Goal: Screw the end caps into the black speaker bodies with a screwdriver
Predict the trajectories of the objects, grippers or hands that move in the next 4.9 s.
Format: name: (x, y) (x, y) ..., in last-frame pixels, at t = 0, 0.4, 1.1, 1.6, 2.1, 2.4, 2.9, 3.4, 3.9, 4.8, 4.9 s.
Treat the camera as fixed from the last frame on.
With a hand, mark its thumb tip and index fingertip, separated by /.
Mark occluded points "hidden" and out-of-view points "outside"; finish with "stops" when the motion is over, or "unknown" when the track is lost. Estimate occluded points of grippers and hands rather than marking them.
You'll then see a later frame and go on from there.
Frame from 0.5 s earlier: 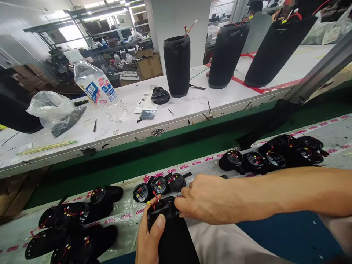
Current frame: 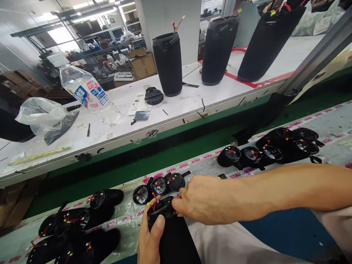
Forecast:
yellow-handled screwdriver: (179, 213) (180, 205) (177, 214) (178, 211) (178, 214) (182, 207) (179, 210) (178, 213) (180, 215) stops
left hand: (158, 211)/(159, 198) (152, 221)/(152, 197) (169, 223)/(154, 199) (169, 221)/(154, 198) (172, 220)/(154, 201) (168, 219)/(154, 199) (169, 218)/(151, 200) (168, 218)/(149, 201) (172, 217)/(152, 201) (172, 215)/(153, 202) (172, 214)/(153, 203)
right hand: (184, 210)/(184, 207) (174, 213)/(184, 205) (177, 218)/(185, 210) (177, 218)/(185, 210) (180, 213)/(185, 210) (176, 216)/(183, 209) (175, 217)/(184, 210) (174, 216)/(182, 211) (178, 217)/(186, 211) (193, 210)/(188, 215) (195, 211)/(189, 215)

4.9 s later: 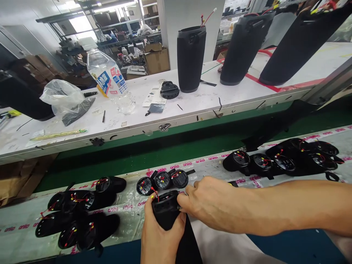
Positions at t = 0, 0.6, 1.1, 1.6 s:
yellow-handled screwdriver: (181, 208) (182, 205) (184, 192) (179, 208)
left hand: (177, 206)/(157, 194) (173, 210)/(154, 191) (159, 210)/(158, 191) (170, 211)/(157, 193)
right hand: (199, 206)/(194, 210) (180, 209)/(187, 203) (178, 198)/(185, 195) (178, 212)/(187, 207)

